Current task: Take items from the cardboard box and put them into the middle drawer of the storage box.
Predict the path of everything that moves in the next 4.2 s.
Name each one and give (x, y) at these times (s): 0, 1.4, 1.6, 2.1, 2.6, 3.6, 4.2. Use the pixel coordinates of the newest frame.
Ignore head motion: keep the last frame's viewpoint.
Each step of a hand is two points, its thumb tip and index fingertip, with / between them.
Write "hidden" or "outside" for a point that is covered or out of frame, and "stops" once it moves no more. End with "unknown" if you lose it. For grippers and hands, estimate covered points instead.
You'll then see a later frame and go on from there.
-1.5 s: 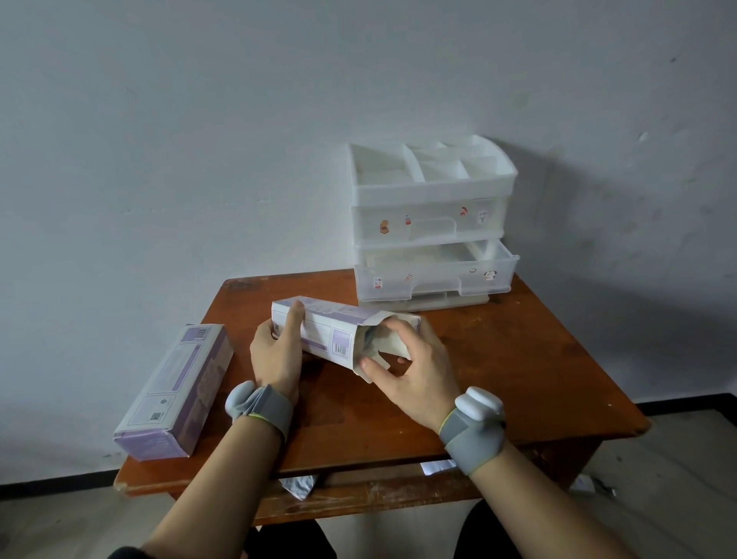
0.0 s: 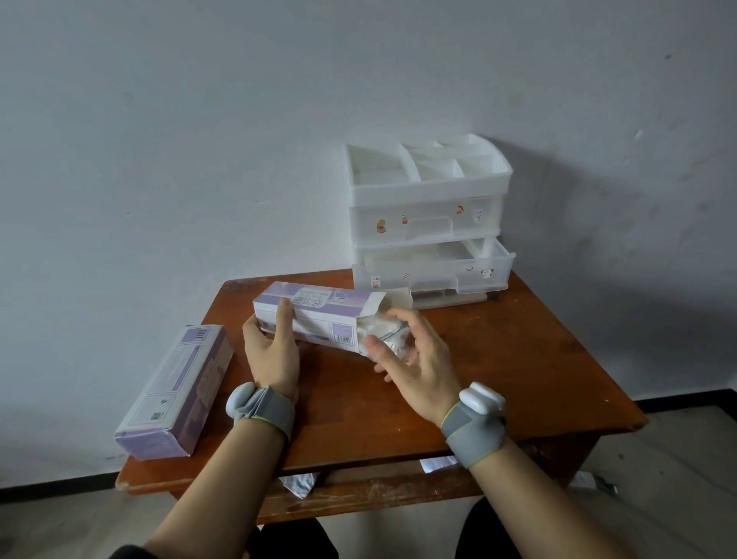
purple and white cardboard box: (322, 316) (308, 321) stops
plastic-wrapped white item with dark end: (386, 337) (430, 246) (423, 255) stops
translucent drawer with white stickers: (433, 272) (427, 285) (427, 281) (424, 282) (422, 283) (426, 278) (423, 270)
left hand: (287, 295)/(273, 305) (367, 286)/(356, 271) (368, 287)/(358, 280) (365, 287)/(355, 277) (363, 285)/(353, 275) (384, 283)/(384, 258) (392, 277)/(350, 250)
right hand: (369, 339)/(379, 320) (459, 246)/(461, 230) (452, 259)/(451, 249) (464, 246)/(480, 265) (434, 284)/(454, 294) (447, 286)/(461, 249) (458, 270)/(499, 204)

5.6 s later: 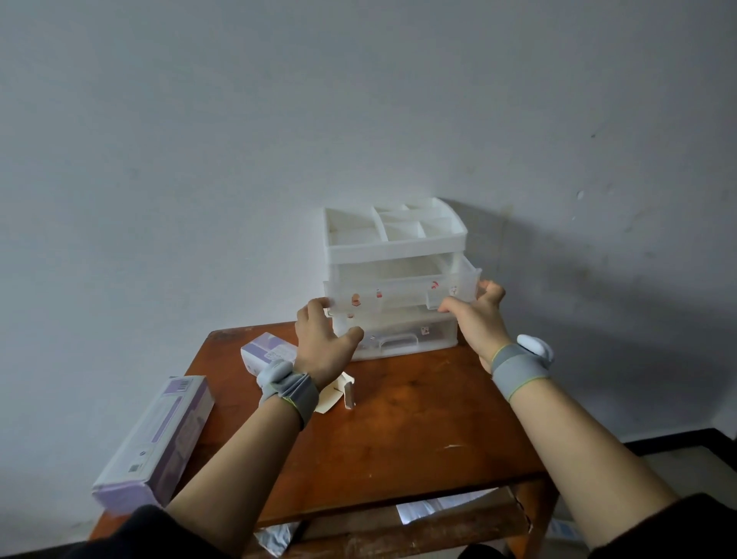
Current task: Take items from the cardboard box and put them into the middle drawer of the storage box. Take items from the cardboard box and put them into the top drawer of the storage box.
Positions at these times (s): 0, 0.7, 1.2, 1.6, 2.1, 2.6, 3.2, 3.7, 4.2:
purple and white cardboard box: (155, 444) (182, 437) (205, 381) (218, 385) (226, 382) (223, 384) stops
left hand: (356, 333)/(332, 305) (200, 404)/(182, 379) (188, 354)/(174, 363) (192, 366)/(182, 383) (196, 364)/(192, 373) (192, 362)/(187, 377) (188, 363)/(182, 379) (188, 370)/(194, 376) (194, 366)/(186, 369)
right hand: (441, 306)/(471, 287) (355, 366)/(361, 367) (282, 388)/(292, 393) (249, 422)/(264, 371) (253, 410)/(274, 361) (290, 389)/(299, 346) (265, 398)/(270, 383) (259, 405)/(274, 375) (255, 410)/(274, 375)

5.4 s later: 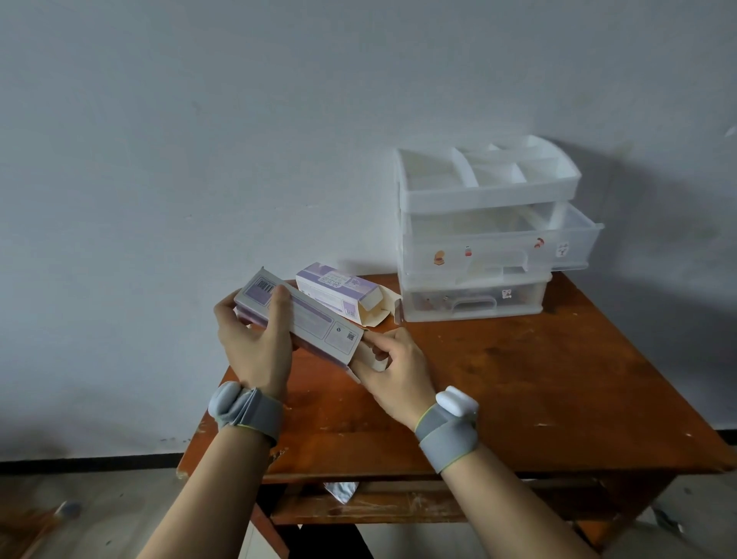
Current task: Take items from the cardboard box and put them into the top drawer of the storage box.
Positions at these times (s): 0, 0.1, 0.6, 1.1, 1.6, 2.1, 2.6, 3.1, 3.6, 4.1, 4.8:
purple and white cardboard box: (301, 319) (302, 318) (301, 315) (295, 309) (293, 322) (264, 327) (307, 334) stops
plastic-wrapped white roll: hidden hidden hidden (358, 348) (355, 340) (360, 336) (484, 263) (528, 200) (476, 213) (465, 228) (466, 220)
left hand: (278, 286)/(253, 294) (280, 284)/(254, 292) (276, 287)/(255, 291) (272, 281)/(253, 285) (265, 301)/(259, 314) (238, 315)/(242, 329) (261, 284)/(243, 296) (374, 248)/(370, 236) (424, 264)/(410, 251) (416, 260)/(411, 251) (413, 254)/(403, 244)
right hand: (342, 354)/(350, 327) (342, 356)/(352, 333) (343, 352)/(348, 341) (347, 369)/(353, 355) (338, 361)/(349, 326) (387, 352)/(388, 335) (514, 294)/(514, 274) (568, 213)/(569, 203) (501, 221)/(513, 217) (503, 228)/(523, 230) (526, 260)/(530, 248)

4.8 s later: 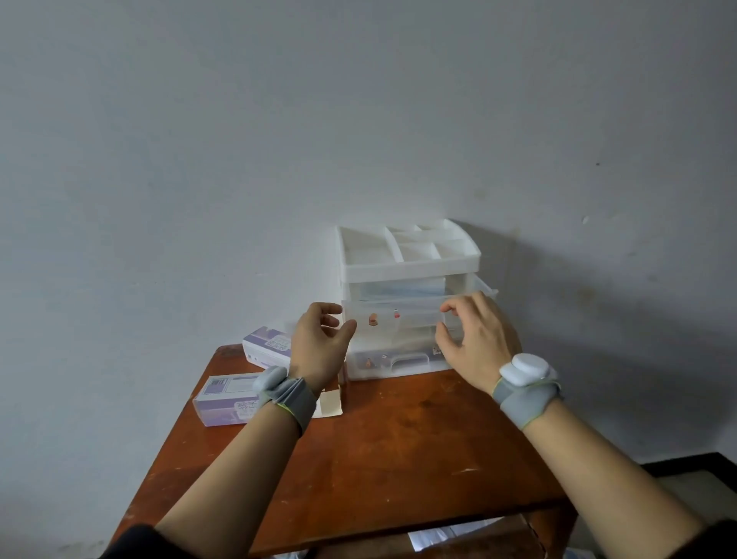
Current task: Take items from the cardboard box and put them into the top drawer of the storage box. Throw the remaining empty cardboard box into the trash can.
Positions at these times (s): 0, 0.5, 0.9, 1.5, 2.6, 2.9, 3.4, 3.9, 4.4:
purple and white cardboard box: (274, 349) (274, 349) (274, 349) (274, 349) (310, 369) (300, 368) (84, 459) outside outside
purple and white cardboard box: (248, 399) (248, 399) (248, 399) (248, 399) (253, 403) (230, 373) outside outside outside
translucent drawer with orange stickers: (417, 311) (419, 304) (411, 294) (414, 294) (414, 294) (414, 294) (414, 294) hidden hidden
left hand: (352, 319)/(343, 310) (363, 314)/(331, 311) (369, 295)/(348, 308) (326, 344)/(308, 332) (266, 400)/(231, 395) (238, 378)/(205, 377) outside outside outside
right hand: (444, 322)/(447, 312) (465, 310)/(509, 289) (456, 296)/(492, 291) (447, 317)/(473, 311) (314, 390)/(332, 362) (330, 359)/(329, 342) (127, 454)/(133, 442) outside outside

